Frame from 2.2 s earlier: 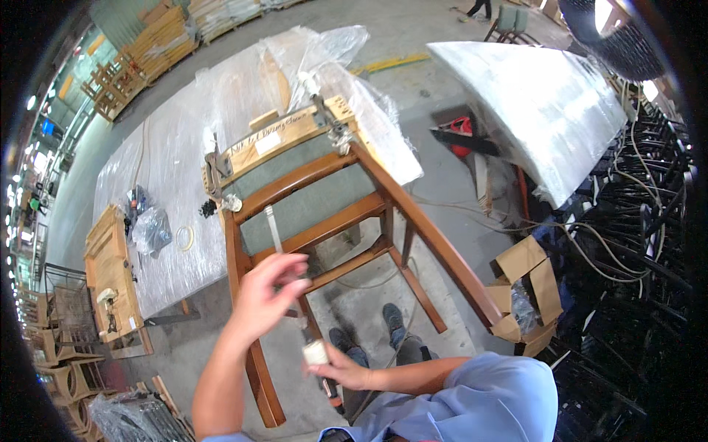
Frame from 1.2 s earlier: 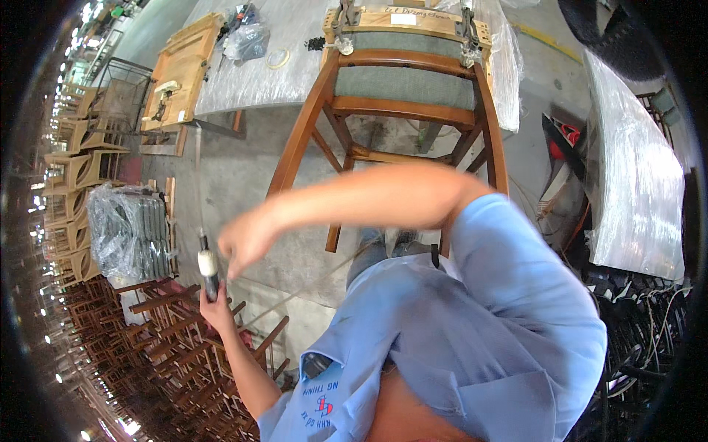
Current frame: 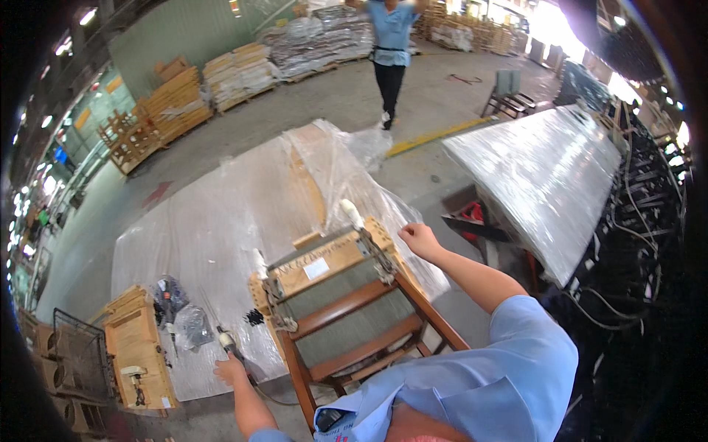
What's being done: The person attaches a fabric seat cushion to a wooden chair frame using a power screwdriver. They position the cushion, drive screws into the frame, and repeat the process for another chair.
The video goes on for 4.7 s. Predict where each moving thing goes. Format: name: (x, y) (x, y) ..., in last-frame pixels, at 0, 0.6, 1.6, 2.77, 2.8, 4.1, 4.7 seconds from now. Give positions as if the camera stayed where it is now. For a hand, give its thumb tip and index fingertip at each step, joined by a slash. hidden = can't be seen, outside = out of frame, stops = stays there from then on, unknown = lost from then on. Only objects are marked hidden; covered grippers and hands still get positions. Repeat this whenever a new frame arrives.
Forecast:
metal toggle clamp with white-wrapped handle: (364, 233) (350, 227) (363, 229) stops
left hand: (229, 351)/(219, 360) (242, 264)/(252, 269) (253, 246)/(259, 255) (254, 250)/(261, 259) (255, 250)/(261, 259) (229, 284)/(239, 286) (297, 362)/(287, 362)
right hand: (398, 233)/(402, 234) (328, 195)/(333, 204) (349, 201)/(354, 203) (351, 204)/(356, 205) (351, 204)/(356, 205) (371, 212)/(369, 205) (398, 297)/(406, 289)

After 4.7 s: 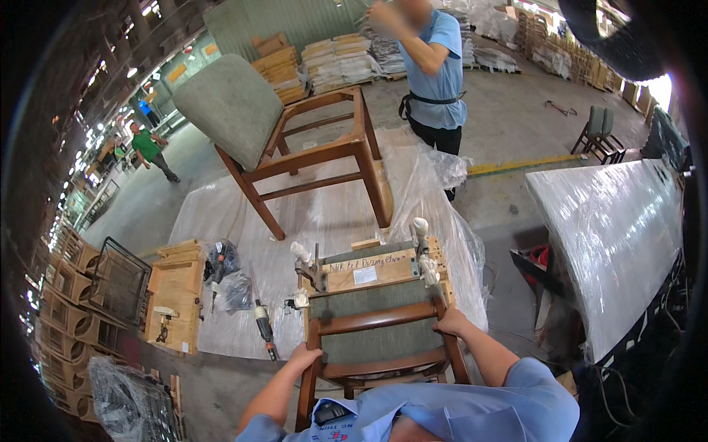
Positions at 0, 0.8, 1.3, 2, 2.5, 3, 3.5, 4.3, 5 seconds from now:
wooden chair with green padded backrest: (383, 359) (395, 434) outside outside outside outside outside stops
left hand: (321, 352)/(313, 348) (327, 425)/(326, 423) (387, 436)/(386, 433) outside outside outside/(298, 429) (317, 441)/(288, 433) stops
right hand: (436, 322)/(448, 317) (454, 416)/(459, 413) (492, 439)/(499, 433) outside outside outside outside stops

